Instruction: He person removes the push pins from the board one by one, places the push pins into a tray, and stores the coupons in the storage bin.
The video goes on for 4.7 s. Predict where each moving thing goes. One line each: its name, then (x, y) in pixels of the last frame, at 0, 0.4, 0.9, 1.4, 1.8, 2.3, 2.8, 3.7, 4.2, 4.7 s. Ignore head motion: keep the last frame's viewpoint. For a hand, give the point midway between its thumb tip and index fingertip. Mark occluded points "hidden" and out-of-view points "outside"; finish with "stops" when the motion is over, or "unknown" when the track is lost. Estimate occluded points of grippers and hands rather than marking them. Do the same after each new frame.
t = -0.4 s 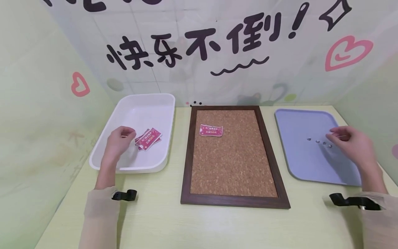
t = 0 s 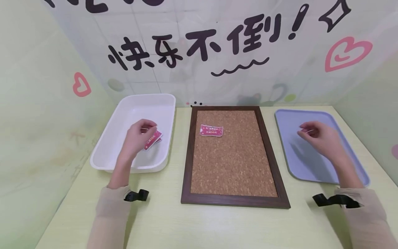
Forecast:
small metal push pin: (213, 127) (213, 127) (213, 127) (213, 127) (213, 128) (213, 127) (213, 127) (213, 128) (219, 127) (230, 125)
left hand: (155, 127) (182, 126) (198, 127) (201, 127) (202, 129) (202, 130) (201, 130) (201, 130) (200, 130) (198, 124)
right hand: (303, 130) (268, 130) (240, 129) (218, 130) (216, 129) (215, 129) (214, 130) (214, 129) (220, 127) (233, 127)

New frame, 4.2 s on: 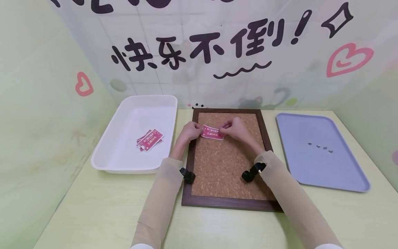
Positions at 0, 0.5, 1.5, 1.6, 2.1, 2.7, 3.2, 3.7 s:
pink coupon: (213, 133) (210, 128) (175, 125) (171, 127) (153, 130) (147, 139) stops
small metal push pin: (220, 129) (232, 128) (276, 125) (281, 126) (308, 134) (313, 147) stops
left hand: (201, 132) (200, 126) (163, 126) (159, 127) (142, 133) (137, 143) stops
right hand: (222, 129) (235, 129) (279, 127) (284, 127) (313, 135) (318, 148) stops

